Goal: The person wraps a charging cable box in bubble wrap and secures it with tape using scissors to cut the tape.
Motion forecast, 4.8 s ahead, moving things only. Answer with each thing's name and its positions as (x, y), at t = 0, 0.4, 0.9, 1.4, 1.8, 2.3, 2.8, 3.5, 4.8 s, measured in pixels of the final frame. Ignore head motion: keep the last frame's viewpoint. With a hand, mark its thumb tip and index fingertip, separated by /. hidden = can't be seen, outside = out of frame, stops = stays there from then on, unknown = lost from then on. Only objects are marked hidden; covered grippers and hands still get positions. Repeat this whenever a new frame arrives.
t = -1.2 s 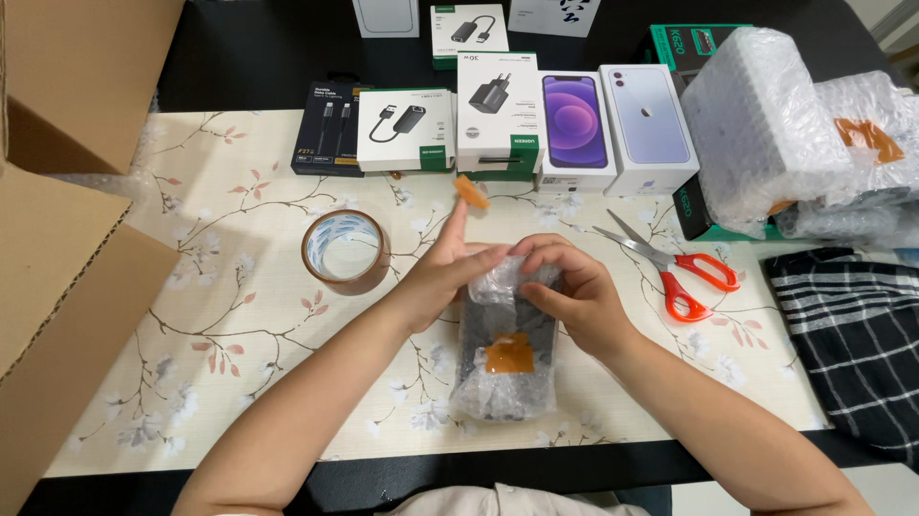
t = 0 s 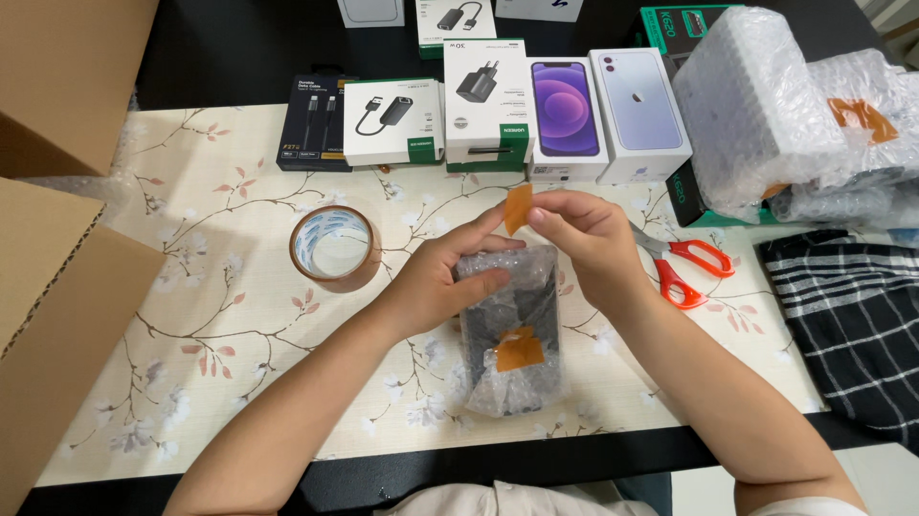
bubble-wrapped black cable box: (510, 330) (507, 329) (519, 338) (522, 341) (526, 344) (529, 348) (519, 327) (521, 323) (496, 234)
small piece of brown tape: (518, 208) (583, 205) (523, 299) (523, 308) (512, 309) (513, 297) (513, 286) hidden hidden
left hand: (508, 279)/(512, 198) (501, 272)/(515, 244) (518, 319)/(526, 262) (516, 343)/(530, 265) (520, 351)/(533, 272) (520, 358)/(533, 266) (508, 305)/(519, 252) (505, 304)/(497, 205) (526, 317)/(546, 311)
right hand: (528, 213)/(521, 200) (610, 207)/(605, 210) (536, 290)/(543, 296) (527, 302)/(539, 298) (519, 304)/(529, 296) (510, 299)/(527, 290) (523, 277)/(536, 231) (512, 275)/(527, 222) (605, 233)/(554, 191)

